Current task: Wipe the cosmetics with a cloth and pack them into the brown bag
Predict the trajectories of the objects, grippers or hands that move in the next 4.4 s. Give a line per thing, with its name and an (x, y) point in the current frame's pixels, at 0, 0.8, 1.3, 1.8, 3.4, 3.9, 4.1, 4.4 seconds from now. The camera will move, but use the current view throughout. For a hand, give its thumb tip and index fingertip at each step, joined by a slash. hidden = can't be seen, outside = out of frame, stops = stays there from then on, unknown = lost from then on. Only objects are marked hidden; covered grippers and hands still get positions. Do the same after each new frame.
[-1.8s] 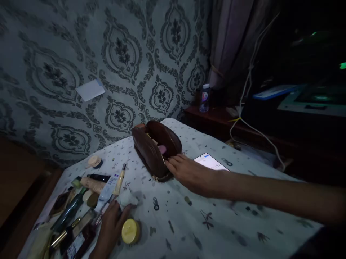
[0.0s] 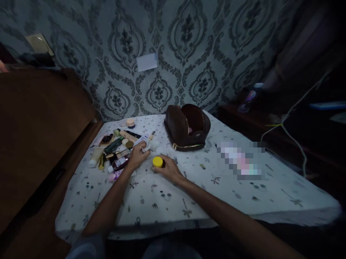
small jar with yellow lid: (158, 163) (163, 162) (162, 160) (166, 160) (200, 120) (201, 118) (200, 118) (200, 121)
white wiping cloth: (150, 146) (159, 156) (155, 153) (161, 158) (181, 128) hidden hidden hidden
left hand: (149, 151)/(147, 151) (161, 156)/(158, 160) (156, 151)/(157, 152) (163, 157)/(161, 156) (179, 125)/(187, 120) (189, 153)/(198, 143) (191, 154)/(197, 141) (187, 155)/(197, 142)
right hand: (153, 167)/(155, 161) (158, 164)/(162, 163) (155, 162)/(156, 160) (158, 160)/(159, 157) (198, 121)/(197, 116) (199, 119)/(200, 115) (198, 119)/(199, 116) (198, 121)/(200, 119)

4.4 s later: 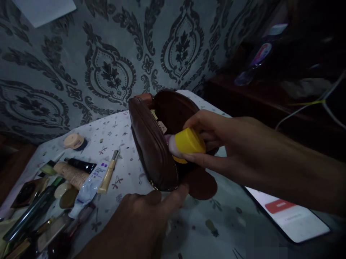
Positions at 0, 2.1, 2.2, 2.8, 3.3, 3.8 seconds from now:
small jar with yellow lid: (187, 144) hidden hidden (183, 161) (178, 160) hidden
white wiping cloth: hidden (162, 243) (163, 238) (163, 241) (163, 233) (164, 232)
left hand: (171, 232)/(187, 186) (153, 219)/(176, 184) (154, 219)/(177, 184) (153, 217)/(179, 183) (152, 217)/(178, 182) (154, 218)/(179, 185)

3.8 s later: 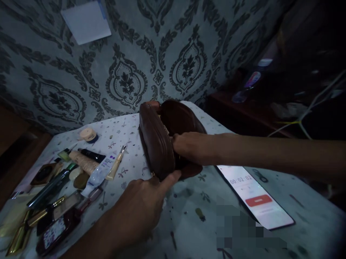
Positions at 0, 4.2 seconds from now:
right hand: (185, 158)/(178, 158) (163, 124)/(163, 133)

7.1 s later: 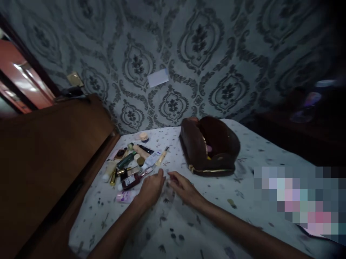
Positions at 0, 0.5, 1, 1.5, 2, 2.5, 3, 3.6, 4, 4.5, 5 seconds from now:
white wiping cloth: (165, 186) (150, 185) (150, 185) (150, 185) (150, 185) (150, 185) (150, 185) (150, 185) (156, 182) (163, 178) (161, 183)
foundation bottle with black cap: (131, 171) (131, 171) (131, 171) (131, 171) (131, 172) (130, 173) (129, 175) (122, 170) (154, 183) (177, 165) (173, 169)
left hand: (164, 179)/(163, 176) (131, 167)/(134, 164) (117, 174)/(121, 173) (125, 175)/(127, 172) (129, 179)/(127, 169) (131, 182)/(126, 168) (131, 183)/(127, 174) (124, 172)/(124, 166) (157, 185)/(158, 181) (161, 185)/(161, 174) (159, 182)/(163, 180)
right hand: (168, 180)/(166, 174) (162, 185)/(161, 173) (163, 181)/(163, 174) (164, 177)/(163, 172) (162, 179)/(162, 174) (163, 180)/(163, 176) (163, 180)/(163, 176) (162, 180)/(161, 174) (156, 192)/(154, 176) (170, 169)/(173, 170) (167, 173)/(170, 171)

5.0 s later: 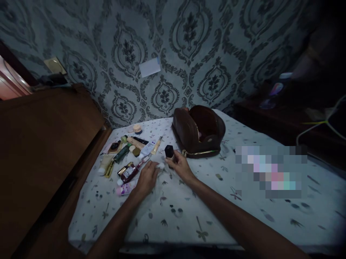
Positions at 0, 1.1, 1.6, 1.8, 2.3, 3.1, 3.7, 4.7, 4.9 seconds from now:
white wiping cloth: (159, 168) (162, 153) (161, 153) (161, 156) (166, 156) (161, 158) (161, 154) (173, 162) (169, 157)
foundation bottle with black cap: (169, 155) (168, 158) (168, 157) (168, 156) (171, 155) (170, 153) (166, 162) (172, 154) (172, 160)
left hand: (158, 168)/(161, 166) (165, 153)/(165, 152) (163, 154)/(165, 152) (163, 155)/(166, 157) (164, 160)/(168, 150) (170, 161)/(167, 156) (162, 156)/(163, 151) (172, 166)/(175, 163) (169, 161)/(171, 157)
right hand: (165, 158)/(167, 157) (165, 163)/(164, 155) (166, 161)/(165, 153) (165, 160)/(165, 153) (169, 157)/(169, 150) (171, 152)/(174, 145) (165, 157)/(162, 151) (173, 149)/(173, 154) (171, 151)/(169, 155)

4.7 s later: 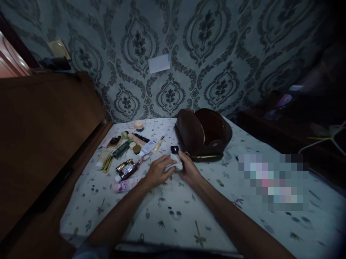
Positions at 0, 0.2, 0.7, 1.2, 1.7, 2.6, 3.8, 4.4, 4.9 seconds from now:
white wiping cloth: (175, 163) (171, 157) (165, 154) (175, 162) (183, 168) (171, 157) (176, 164) (169, 156) (177, 162)
foundation bottle with black cap: (175, 155) (175, 161) (173, 164) (177, 160) (180, 155) (175, 162) (176, 157) (176, 164) (177, 155)
left hand: (175, 167)/(178, 164) (171, 162)/(174, 158) (165, 156)/(166, 151) (174, 165)/(177, 159) (180, 174)/(186, 169) (169, 160)/(173, 152) (176, 167)/(179, 162) (168, 159)/(169, 153) (175, 167)/(177, 164)
right hand: (177, 150)/(175, 155) (174, 152)/(172, 155) (171, 155)/(170, 153) (175, 151)/(176, 152) (176, 150)/(176, 155) (173, 153)/(173, 153) (175, 152)/(176, 154) (172, 154)/(172, 154) (177, 150)/(177, 152)

